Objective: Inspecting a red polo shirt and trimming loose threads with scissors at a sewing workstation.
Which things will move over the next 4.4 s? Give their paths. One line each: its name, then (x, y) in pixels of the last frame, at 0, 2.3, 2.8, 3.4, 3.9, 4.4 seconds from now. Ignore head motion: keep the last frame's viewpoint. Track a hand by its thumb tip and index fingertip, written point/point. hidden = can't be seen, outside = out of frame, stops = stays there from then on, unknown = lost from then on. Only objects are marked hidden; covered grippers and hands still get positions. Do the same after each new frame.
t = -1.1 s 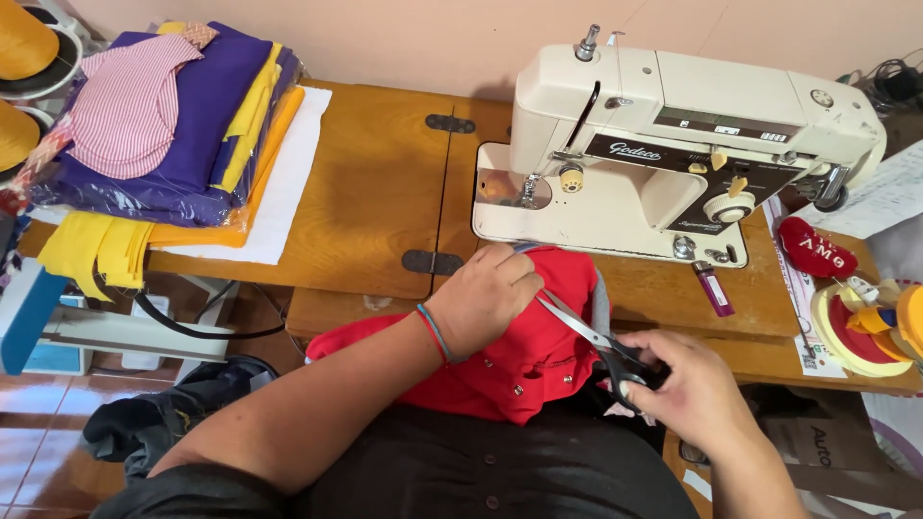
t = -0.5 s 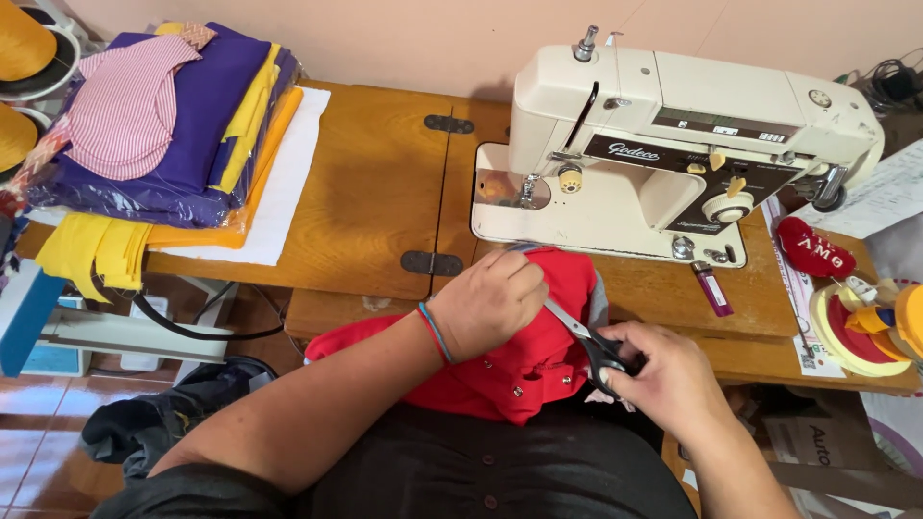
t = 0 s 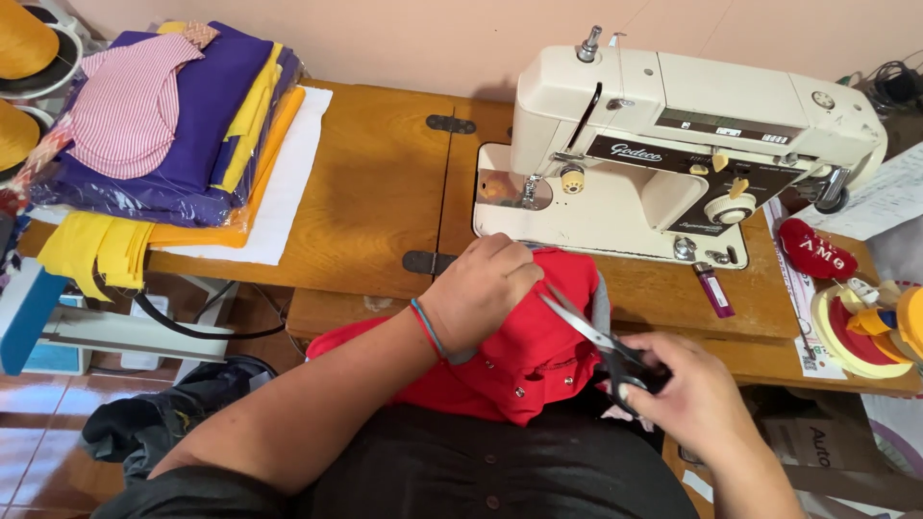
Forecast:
red polo shirt with gray collar: (512, 349) (499, 340) (485, 352) (507, 372) (502, 364) (502, 375)
black-handled scissors: (607, 345) hidden (757, 275) stops
left hand: (519, 275)/(526, 283) (161, 405)/(154, 411) (334, 384)/(351, 363) (545, 330)/(545, 304) (511, 307)/(513, 303) (536, 333)/(536, 326)
right hand: (624, 392)/(623, 345) (581, 300)/(566, 273) (585, 281)/(581, 282) (584, 285)/(573, 296) (574, 289)/(557, 276) (568, 289)/(552, 278)

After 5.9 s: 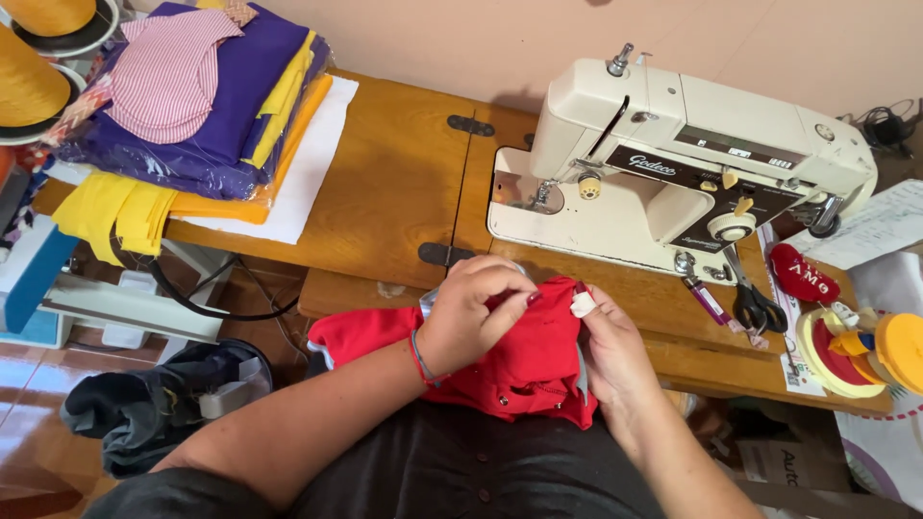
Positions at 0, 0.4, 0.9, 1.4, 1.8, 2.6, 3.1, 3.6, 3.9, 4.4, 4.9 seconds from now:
red polo shirt with gray collar: (505, 363) (510, 365) (515, 369) (514, 372) (509, 371) (501, 375) (504, 376) (507, 375) (509, 372) (513, 375) (521, 376)
left hand: (529, 294)/(534, 298) (538, 318)/(532, 309) (554, 320)/(551, 319) (554, 339)/(565, 290) (543, 348)/(543, 301) (541, 331)/(546, 315) (541, 332)/(541, 326) (545, 331)/(554, 313) (546, 328)/(561, 307) (564, 330)/(568, 309) (586, 315)/(577, 330)
right hand: (574, 291)/(563, 291) (581, 287)/(569, 287) (576, 292)/(565, 290) (585, 289)/(574, 286) (578, 296)/(583, 271) (545, 337)/(552, 327) (548, 323)/(548, 312) (549, 311)/(548, 308) (586, 297)/(580, 284) (763, 320)/(762, 307) (763, 335)/(777, 305)

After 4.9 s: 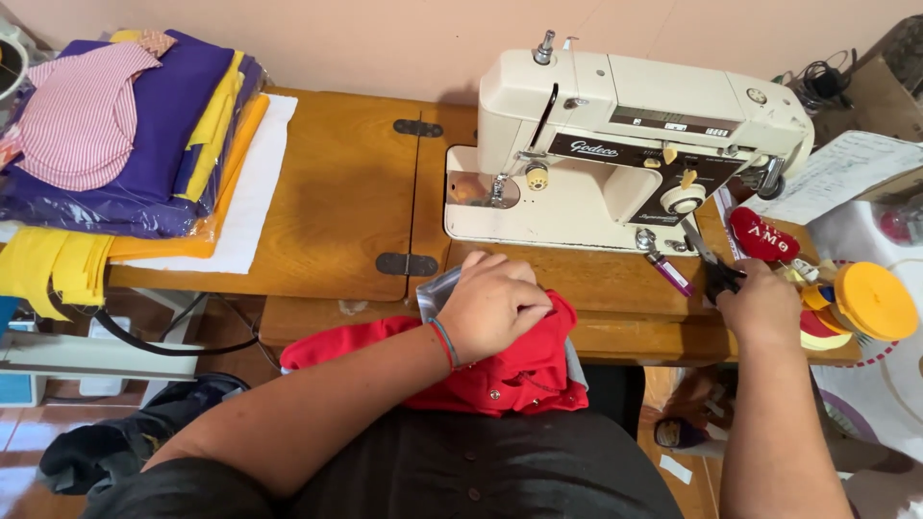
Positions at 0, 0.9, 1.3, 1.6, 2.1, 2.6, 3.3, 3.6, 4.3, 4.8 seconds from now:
red polo shirt with gray collar: (487, 372) (486, 377) (490, 379) (486, 375) (488, 376) (487, 378) (468, 365) stops
black-handled scissors: (711, 265) (632, 362) (618, 354) (615, 350) (621, 346) (600, 346) (622, 344) (735, 298) (707, 264) (707, 264)
left hand: (546, 303)/(541, 318) (544, 325)/(552, 311) (548, 308)/(548, 317) (547, 317)/(550, 307) (561, 318)/(555, 320) (564, 316)/(559, 320) (537, 292)/(522, 302) (310, 348)/(312, 350) (147, 438)/(148, 431) (321, 344)/(327, 347)
right hand: (729, 296)/(740, 265) (666, 407)/(656, 349) (645, 398)/(639, 341) (642, 390)/(636, 338) (645, 387)/(643, 334) (619, 387)/(617, 332) (646, 384)/(649, 328) (735, 322)/(751, 323) (648, 437)/(593, 383) outside

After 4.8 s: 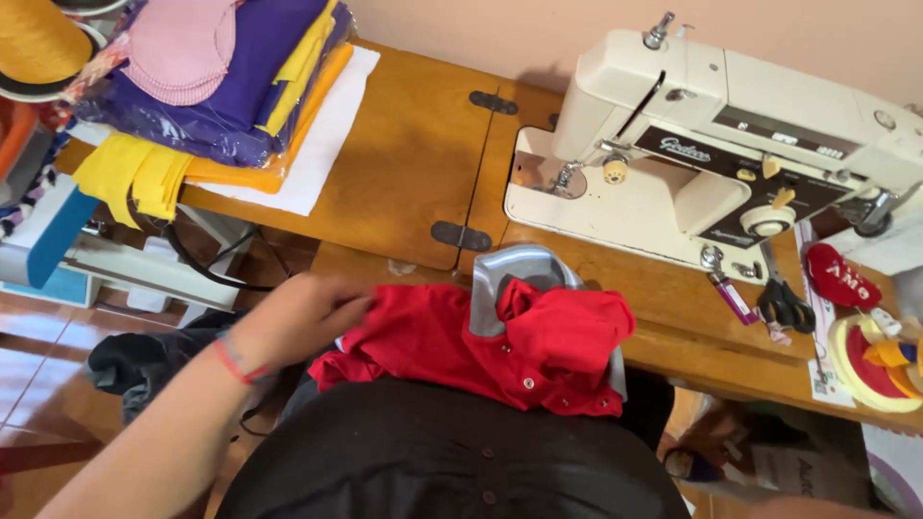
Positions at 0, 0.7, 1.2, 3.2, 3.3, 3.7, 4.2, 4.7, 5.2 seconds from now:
red polo shirt with gray collar: (493, 349) (523, 353) (579, 326) (538, 338) (514, 355) (479, 293) (480, 309) (493, 319) (496, 325)
left hand: (372, 303)/(375, 307) (585, 253)/(589, 264) (547, 8)/(627, 32) (304, 139)/(94, 101) (380, 205)/(257, 198) (433, 213)/(427, 194) (491, 257)/(501, 231) (489, 297)/(500, 246) (486, 300)/(498, 248)
right hand: outside (620, 356)/(591, 325) outside outside/(919, 405) (816, 346)/(815, 359) (607, 258)/(609, 240) (539, 295)/(529, 276) (515, 289)/(512, 282) (506, 288)/(509, 287)

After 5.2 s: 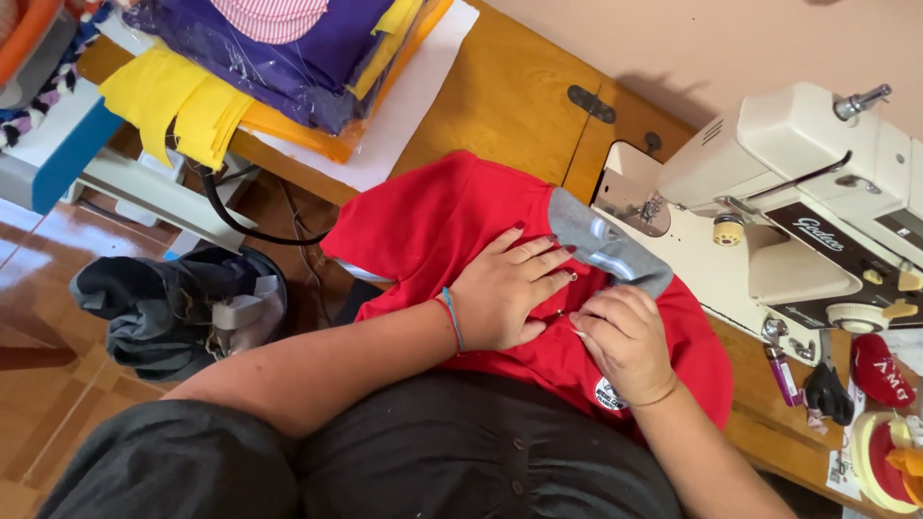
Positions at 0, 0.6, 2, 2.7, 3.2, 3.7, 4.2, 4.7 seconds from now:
red polo shirt with gray collar: (534, 343) (540, 345) (541, 311) (540, 309) (544, 306) (550, 306) (542, 305) (537, 303)
left hand: (542, 326)/(569, 275) (535, 325)/(562, 273) (550, 326)/(570, 252) (552, 325)/(571, 251) (552, 327)/(565, 246) stops
right hand: (571, 322)/(573, 320) (572, 313)/(563, 303) (580, 301)/(579, 297) (582, 294)/(568, 284) (583, 286)/(569, 276) (580, 284)/(570, 275) (584, 311)/(582, 304) (578, 299)/(581, 298)

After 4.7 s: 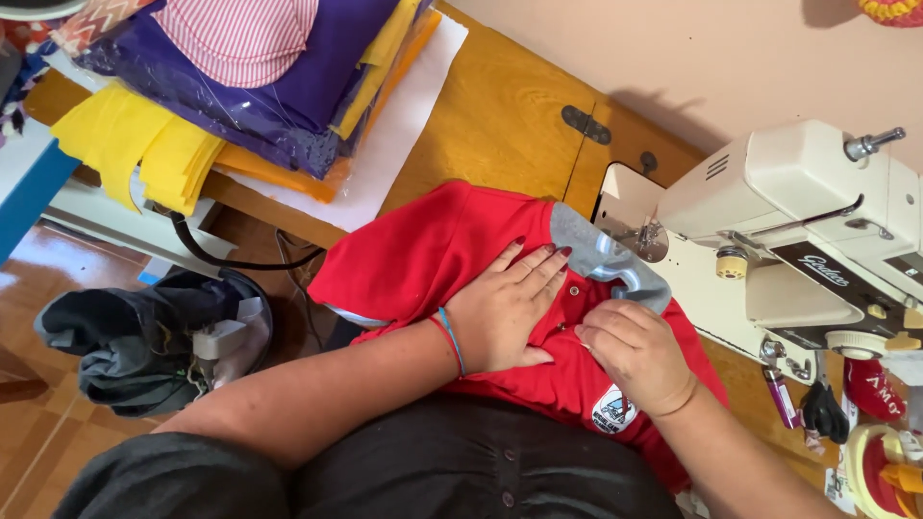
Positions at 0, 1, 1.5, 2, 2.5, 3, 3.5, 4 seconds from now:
red polo shirt with gray collar: (537, 339) (540, 333) (541, 332) (519, 350) (534, 349) (548, 368) (538, 363) (541, 370)
left hand: (546, 367)/(562, 275) (548, 366)/(550, 268) (553, 363)/(558, 266) (613, 282)/(609, 280) (590, 256)/(585, 257) (604, 329)/(602, 330) (567, 318)/(565, 308) (615, 329)/(583, 324)
right hand: (578, 335)/(581, 333) (570, 321)/(564, 300) (618, 379)/(611, 365) (627, 371)/(632, 363) (630, 375)/(631, 342) (610, 373)/(605, 345) (613, 373)/(605, 353) (613, 380)/(614, 359)

